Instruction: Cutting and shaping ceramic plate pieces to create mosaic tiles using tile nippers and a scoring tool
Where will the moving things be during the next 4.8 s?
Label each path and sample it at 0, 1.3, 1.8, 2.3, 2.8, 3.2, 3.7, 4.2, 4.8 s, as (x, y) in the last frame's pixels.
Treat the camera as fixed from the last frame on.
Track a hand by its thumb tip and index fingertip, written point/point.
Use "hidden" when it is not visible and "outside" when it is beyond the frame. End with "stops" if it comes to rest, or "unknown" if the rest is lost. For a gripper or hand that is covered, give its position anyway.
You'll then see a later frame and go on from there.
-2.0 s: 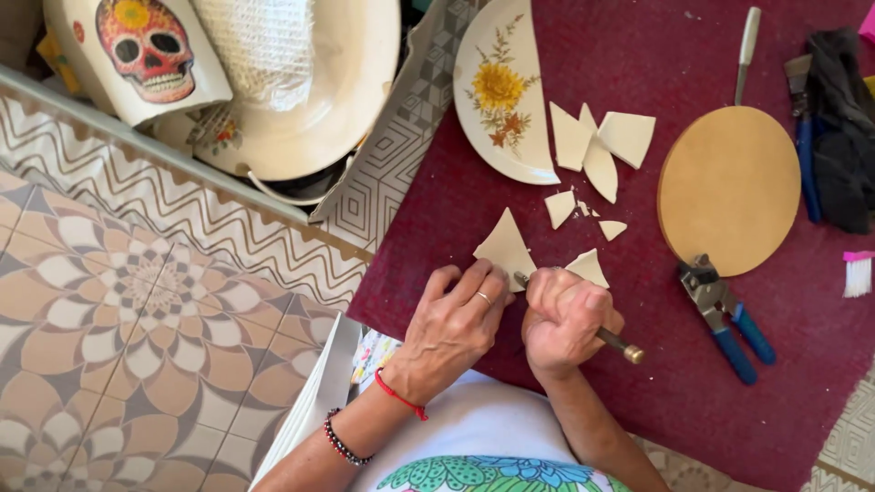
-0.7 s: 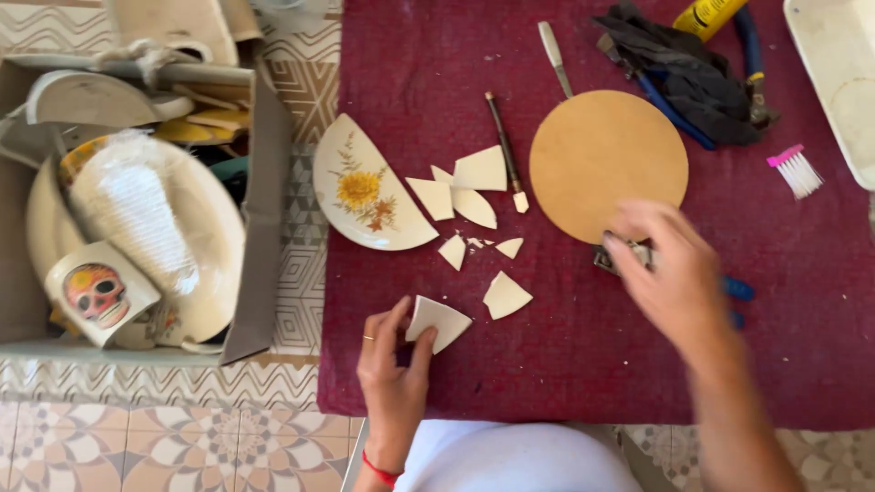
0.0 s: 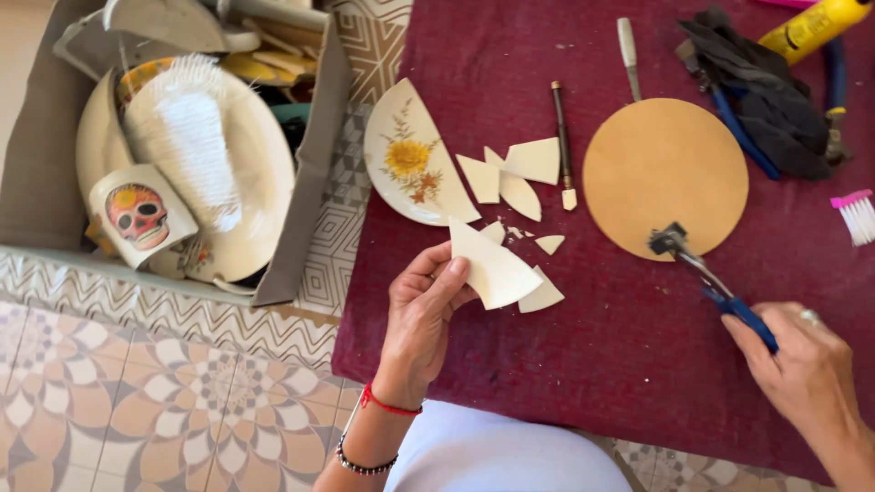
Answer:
blue-handled tile nippers: (714, 284) (566, 331) (569, 334) (563, 326) (562, 326) (603, 322) (662, 312) (681, 316) (681, 316)
triangular cream plate shard: (489, 268) (487, 291) (488, 285) (483, 275) (476, 281) (461, 275) (498, 258) stops
four-sided cream plate shard: (535, 160) (535, 160) (535, 160) (535, 160) (535, 160) (535, 160) (535, 160) (555, 147) (441, 285)
left hand: (463, 261)/(469, 244) (473, 308)/(462, 289) (475, 303)/(461, 280) (467, 283)/(451, 269) (465, 282)/(447, 273) (438, 273)/(435, 259) (521, 165)/(509, 155) (553, 146)/(554, 126) (419, 278)/(411, 256)
right hand: (731, 323)/(751, 320) (599, 372)/(609, 369) (613, 380)/(594, 369) (607, 389)/(596, 377) (609, 403)/(597, 383) (637, 364)/(616, 323) (674, 347)/(702, 300) (617, 257)/(616, 241) (569, 169)/(573, 137)

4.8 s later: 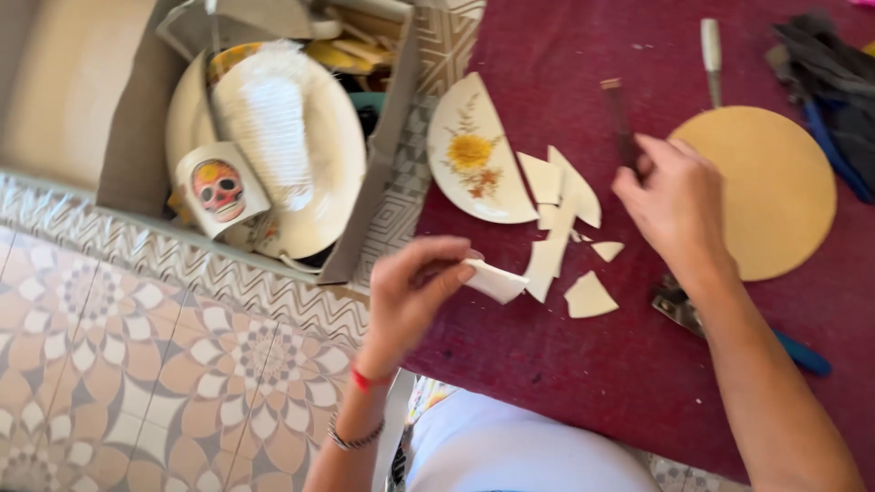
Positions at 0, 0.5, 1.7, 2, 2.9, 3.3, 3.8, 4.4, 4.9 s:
pen-shaped scoring tool: (625, 139) (675, 246) (611, 298) (609, 312) (524, 286) (509, 291) (499, 305) (505, 300) (517, 315)
four-sided cream plate shard: (494, 280) (474, 294) (487, 299) (483, 299) (477, 282) stops
left hand: (472, 271)/(466, 248) (453, 308)/(445, 299) (484, 364)/(473, 327) (482, 338)/(492, 329) (489, 334)/(500, 317) (490, 331)/(499, 316) (487, 341)/(497, 330) stops
right hand: (629, 171)/(635, 138) (633, 219)/(644, 225) (581, 274)/(588, 272) (616, 291)/(579, 296) (529, 258)/(521, 299) (499, 261)/(507, 302) (478, 270)/(488, 310) (490, 267)/(498, 304) (509, 283)/(506, 318)

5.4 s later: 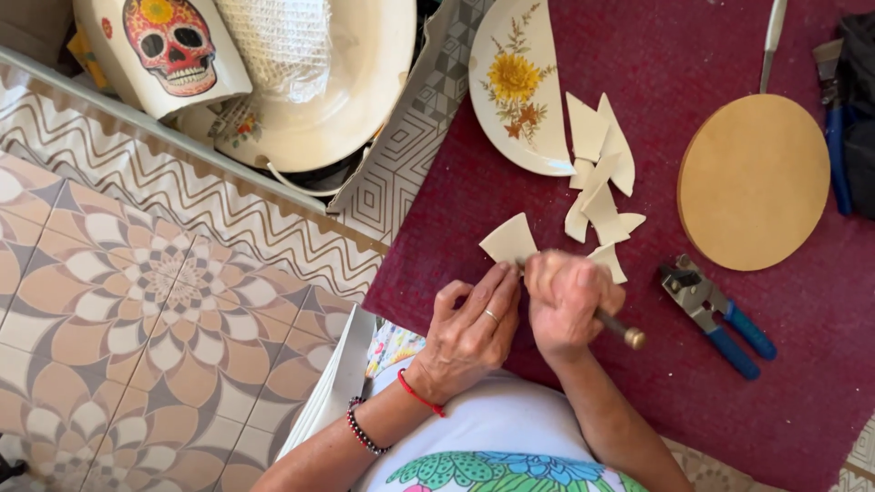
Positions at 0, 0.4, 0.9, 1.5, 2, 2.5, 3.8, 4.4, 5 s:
pen-shaped scoring tool: (582, 305) (597, 324) (737, 59) (650, 69) stops
blue-handled tile nippers: (714, 313) (714, 313) (714, 313) (714, 313) (711, 300) (671, 323) (627, 316) (635, 311) (620, 308)
four-sided cream plate shard: (510, 242) (517, 246) (535, 252) (561, 263) (591, 253) (573, 235) (597, 261) (596, 268) (582, 267)
left hand: (509, 309)/(522, 289) (518, 303)/(526, 288) (521, 283)/(509, 246) (543, 289)/(553, 235) (583, 264)/(600, 219) (569, 219)/(569, 207) (588, 274)/(573, 238) (596, 285)/(582, 252) (589, 286)/(570, 255)
right hand: (584, 269)/(556, 303) (605, 290)/(564, 328) (693, 94)/(721, 33) (745, 342)/(767, 327) (733, 342)/(755, 354) (695, 384)/(682, 370) (648, 364)/(635, 331) (653, 355)/(666, 360) (656, 353)/(658, 330)

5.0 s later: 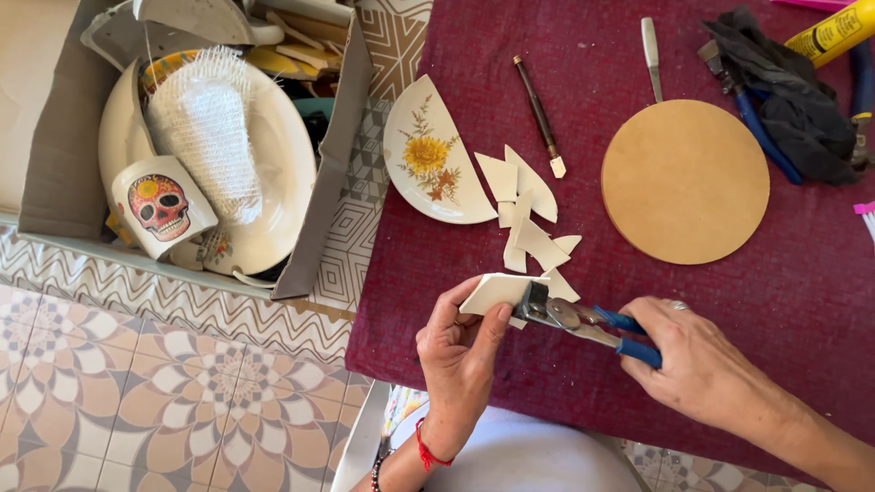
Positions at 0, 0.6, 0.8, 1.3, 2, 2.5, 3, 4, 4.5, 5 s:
pen-shaped scoring tool: (539, 115) (539, 115) (539, 115) (539, 115) (539, 115) (539, 115) (539, 115) (539, 115) (547, 118) (735, 192)
blue-handled tile nippers: (588, 323) (585, 323) (585, 322) (577, 317) (634, 260) (668, 311) (673, 307) (682, 321) stops
triangular cream plate shard: (543, 246) (543, 246) (543, 246) (543, 246) (543, 246) (543, 246) (562, 258) (544, 268) (547, 280) (547, 280)
long narrow ceramic strip: (518, 231) (518, 231) (518, 231) (518, 231) (518, 231) (518, 231) (546, 220) (517, 227) stops
four-sided cream plate shard: (496, 294) (488, 290) (488, 289) (480, 289) (504, 254) (512, 248) stops
short tapered ceramic strip: hidden hidden hidden (502, 267) (494, 301) stops
leaf-shaped cream shard: (533, 184) (533, 184) (533, 184) (533, 184) (533, 184) (533, 184) (533, 184) (533, 184) (521, 162) (549, 167)
left hand: (504, 309)/(487, 285) (501, 304)/(484, 279) (501, 303)/(484, 278) (498, 294)/(484, 272) (475, 245)/(473, 237) (548, 276)/(533, 239) (539, 267)/(550, 248) (543, 297)/(538, 277) (549, 225)/(546, 189) (518, 133)/(536, 136)
right hand: (628, 360)/(624, 337) (638, 362)/(635, 343) (638, 364)/(635, 343) (630, 373)/(635, 359) (663, 302)/(651, 260) (701, 329)/(702, 300) (675, 335)/(704, 304) (591, 230)/(575, 214) (555, 145)/(561, 123) (686, 171)/(674, 159)

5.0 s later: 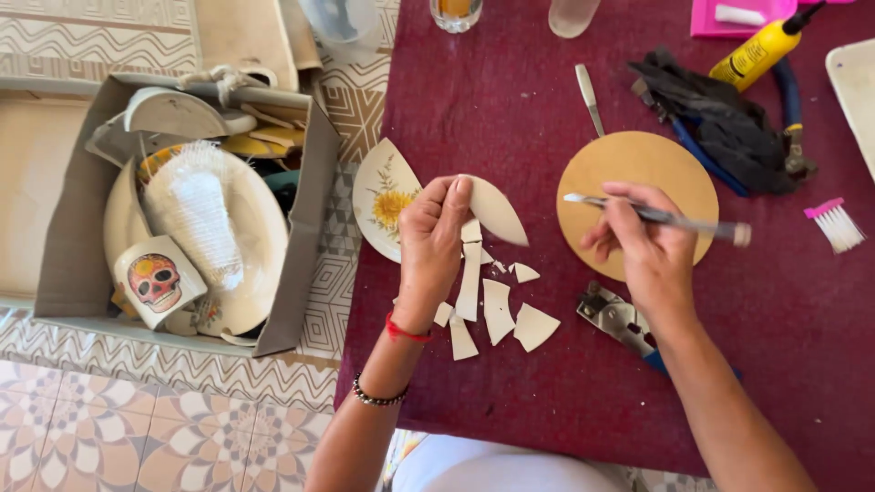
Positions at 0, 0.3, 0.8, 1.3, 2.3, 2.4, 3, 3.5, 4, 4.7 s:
pen-shaped scoring tool: (656, 216) (580, 284) (465, 351) (472, 323) (500, 277) (507, 277) (469, 305) (421, 304) (402, 314) (394, 316)
triangular cream plate shard: (498, 310) (498, 310) (475, 293) hidden hidden hidden hidden hidden (549, 290) (549, 290)
long narrow ceramic strip: (469, 282) (469, 282) (469, 282) (469, 282) (469, 282) (493, 240) (527, 246) stops
four-sided cream plate shard: (442, 313) (442, 313) (442, 313) (442, 313) (471, 267) (475, 268) (487, 267) stops
leaf-shaped cream shard: (492, 209) (473, 230) (385, 337) (407, 351) (408, 338) (412, 332) (417, 322) stops
left hand: (461, 183)/(478, 183) (426, 207)/(444, 201) (410, 395)/(421, 372) (435, 395)/(443, 379) (432, 387)/(442, 375) (436, 385)/(448, 371) (435, 361)/(437, 351) stops
right hand: (615, 200)/(606, 189) (525, 288)/(553, 282) (442, 348)/(456, 344) (482, 331)/(466, 293) (488, 274)/(492, 272) (481, 283)/(493, 269) (460, 302)/(455, 297) (440, 316)/(446, 313) (420, 327)/(433, 324) (413, 311)/(432, 327)

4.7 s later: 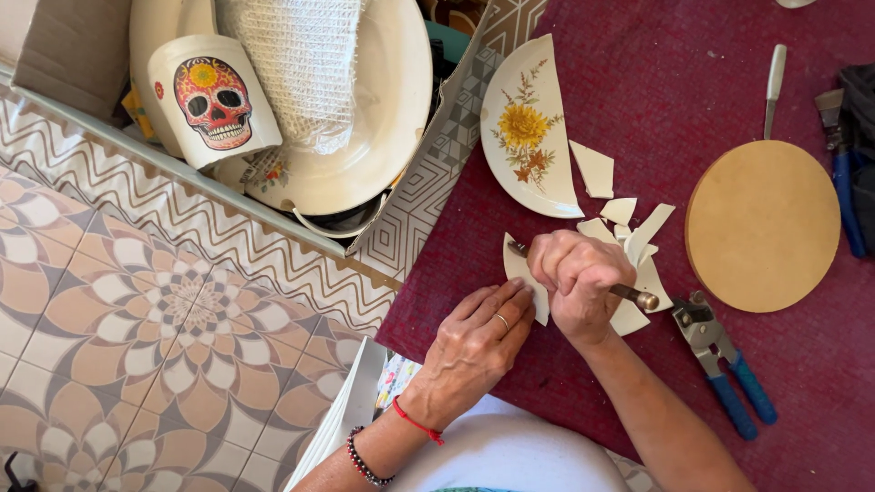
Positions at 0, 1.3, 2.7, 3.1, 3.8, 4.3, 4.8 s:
pen-shaped scoring tool: (588, 276) (579, 278) (593, 348) (595, 369) (700, 107) (642, 136) (642, 136)
leaf-shaped cream shard: (524, 276) (514, 264) (521, 271) (523, 275) (541, 282) (555, 290) (561, 274)
left hand: (520, 318)/(535, 306) (521, 322)/(529, 312) (516, 308)/(521, 304) (517, 312)/(522, 308) (537, 288)/(505, 245) (555, 290)/(550, 244) (564, 268)/(551, 240)
right hand: (608, 277)/(568, 291) (586, 246)/(560, 282) (609, 323)/(578, 347) (614, 342)/(577, 366) (690, 139)/(706, 83) (748, 350)/(773, 316) (726, 387)/(759, 399)

